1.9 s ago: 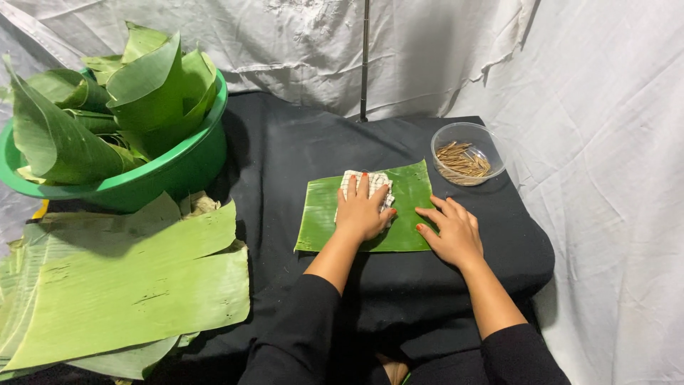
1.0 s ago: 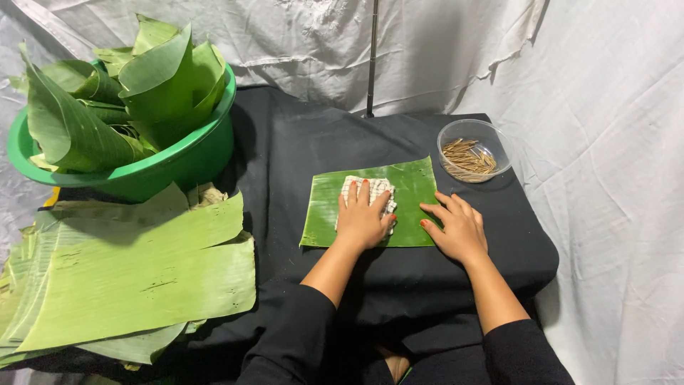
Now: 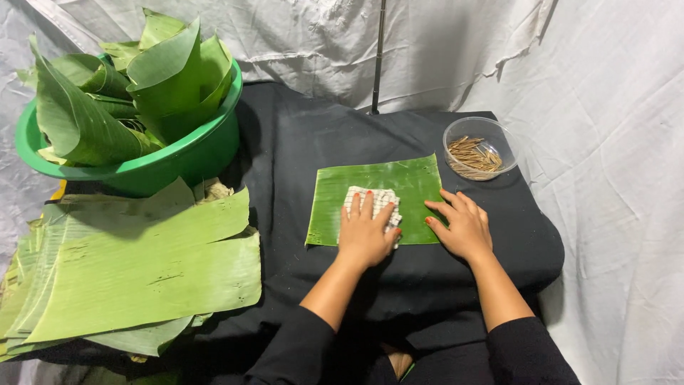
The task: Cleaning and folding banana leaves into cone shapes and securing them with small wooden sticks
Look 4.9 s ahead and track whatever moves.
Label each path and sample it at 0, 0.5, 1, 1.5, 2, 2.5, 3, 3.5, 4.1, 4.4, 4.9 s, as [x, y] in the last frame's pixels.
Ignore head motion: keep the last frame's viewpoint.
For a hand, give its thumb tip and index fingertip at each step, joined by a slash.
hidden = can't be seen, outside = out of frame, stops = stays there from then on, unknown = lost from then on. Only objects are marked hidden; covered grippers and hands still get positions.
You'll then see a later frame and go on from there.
white checkered cloth: [371, 214] [347, 213] [363, 212] [342, 213] [383, 221] [383, 221] [398, 212] [425, 210] [433, 197] [408, 198] [410, 184]
left hand: [399, 230]/[391, 207] [381, 224]/[367, 202] [392, 226]/[382, 204] [374, 222]/[359, 203] [367, 216]/[364, 196] [334, 220]/[329, 199] [335, 223]/[328, 200] [338, 222]/[324, 199] [337, 227]/[323, 201] stops
right hand: [429, 219]/[427, 205] [430, 218]/[427, 205] [428, 219]/[425, 205] [428, 222]/[425, 208] [429, 218]/[426, 205] [399, 213]/[401, 198] [375, 223]/[376, 202] [401, 213]/[401, 197] [412, 205]/[411, 186] [387, 207]/[383, 190] [388, 192]/[387, 175]

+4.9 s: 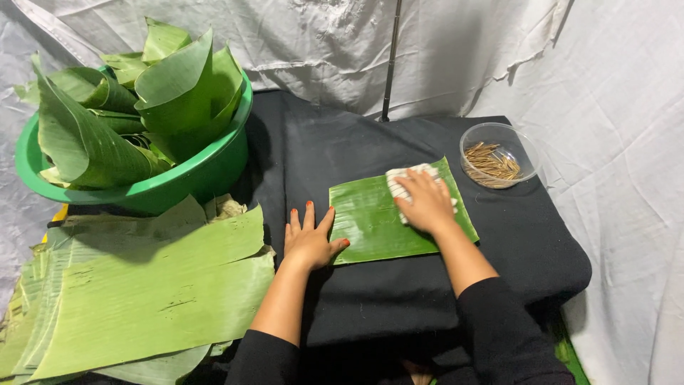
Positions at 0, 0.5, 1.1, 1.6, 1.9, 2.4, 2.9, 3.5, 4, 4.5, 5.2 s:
white checkered cloth: [419, 190] [402, 190] [432, 180] [371, 202] [434, 196] [384, 216] [436, 215] [390, 232] [451, 226] [395, 232] [509, 229]
right hand: [397, 199]/[395, 181] [382, 198]/[379, 181] [412, 186]/[413, 168] [354, 216]/[348, 195] [411, 202]/[411, 181] [363, 231]/[360, 209] [411, 224]/[410, 201] [372, 251]/[363, 228] [425, 234]/[423, 212] [374, 245]/[367, 224] [485, 233]/[480, 211]

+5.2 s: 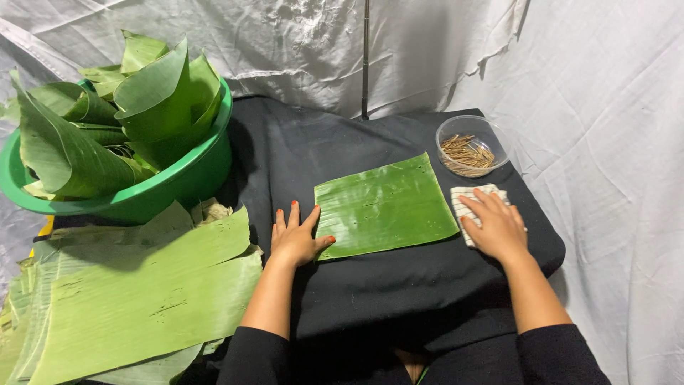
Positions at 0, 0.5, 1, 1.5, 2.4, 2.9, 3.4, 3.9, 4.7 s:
white checkered cloth: [483, 212] [501, 214] stops
glossy banana leaf piece: [384, 209] [384, 209] [384, 209] [384, 204] [386, 220] stops
left hand: [332, 237]/[316, 209] [330, 239]/[323, 209] [323, 268]/[328, 233] [319, 246]/[326, 240] [297, 230]/[307, 223] [288, 194]/[288, 182] [311, 206]/[301, 187] [312, 206]/[311, 196] [314, 207]/[312, 197]
right hand: [465, 220]/[459, 199] [479, 219]/[475, 201] [457, 236]/[455, 221] [459, 228]/[453, 223] [472, 221]/[467, 220] [462, 187]/[463, 180] [432, 184]/[433, 179] [429, 190]/[431, 188] [424, 176]/[425, 174]

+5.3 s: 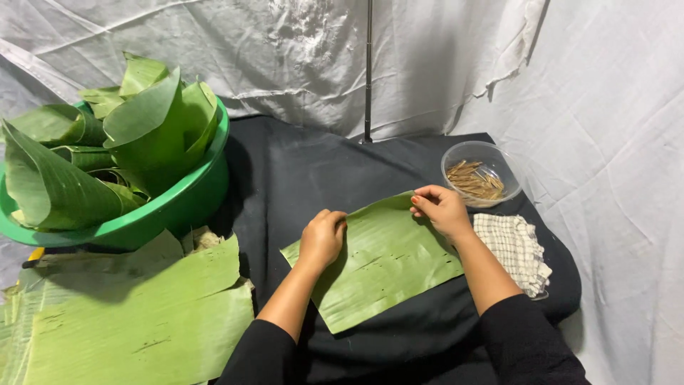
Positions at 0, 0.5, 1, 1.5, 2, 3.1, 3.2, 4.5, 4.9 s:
glossy banana leaf piece: [379, 259] [374, 251] [376, 249] [375, 247] [370, 223] [365, 206] [366, 203] [387, 228] [389, 227]
left hand: [344, 226]/[346, 218] [340, 222]/[344, 217] [319, 241]/[318, 229] [314, 248]/[323, 220] [309, 226]/[313, 217] [294, 200]/[287, 197] [305, 200]/[277, 193] [358, 275]/[365, 247] [363, 255]/[368, 230]
right hand: [414, 198]/[413, 193] [433, 174]/[408, 184] [423, 188]/[414, 193] [402, 213]/[406, 190] [396, 220]/[394, 199] [392, 218]/[401, 204] [396, 215]/[406, 200] [406, 215]/[401, 194] [411, 209]/[405, 195]

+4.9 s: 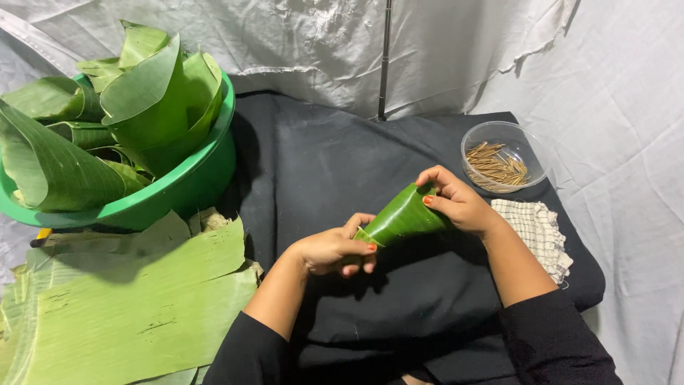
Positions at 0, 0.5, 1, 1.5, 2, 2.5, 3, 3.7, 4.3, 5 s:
glossy banana leaf piece: [401, 218] [404, 218] [404, 213] [403, 217] [403, 209] [406, 206] [408, 201] [378, 162] [439, 118] [434, 123]
left hand: [373, 247]/[379, 221] [367, 228]/[384, 226] [370, 228]/[389, 227] [371, 225]/[388, 219] [378, 223]/[390, 220] [371, 233]/[391, 213] [370, 230]/[390, 213] [388, 210]/[386, 194] [461, 165]/[448, 152] [460, 161]/[450, 158]
right hand: [425, 199]/[419, 185] [431, 199]/[424, 186] [426, 187]/[428, 166] [423, 184]/[427, 166] [422, 187]/[422, 173] [434, 179]/[438, 167] [429, 181]/[434, 165] [527, 192]/[530, 187] [526, 194]/[522, 192] [515, 158]/[505, 159]

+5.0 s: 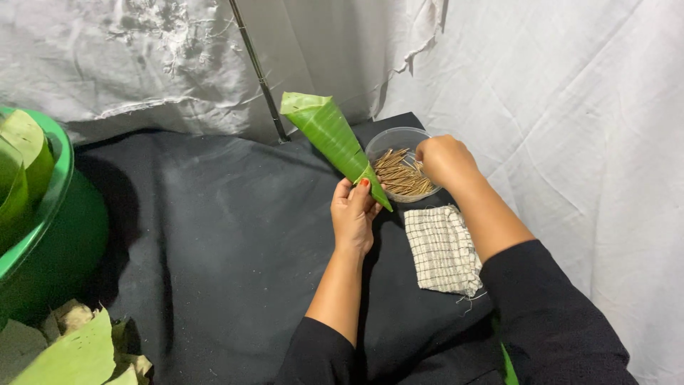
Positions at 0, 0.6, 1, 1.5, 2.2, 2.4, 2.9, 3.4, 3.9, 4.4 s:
glossy banana leaf piece: [335, 141] [338, 137] [338, 135] [344, 133] [350, 139] [346, 137] [335, 129] [343, 128] stops
right hand: [429, 161]/[421, 162] [422, 158]/[424, 162] [415, 152]/[419, 154] [421, 159]/[413, 157] [389, 173]/[376, 179] [384, 180]/[377, 181] [383, 184]/[382, 181] [381, 185]/[377, 181] [378, 187]/[374, 181] [382, 183]/[393, 175]

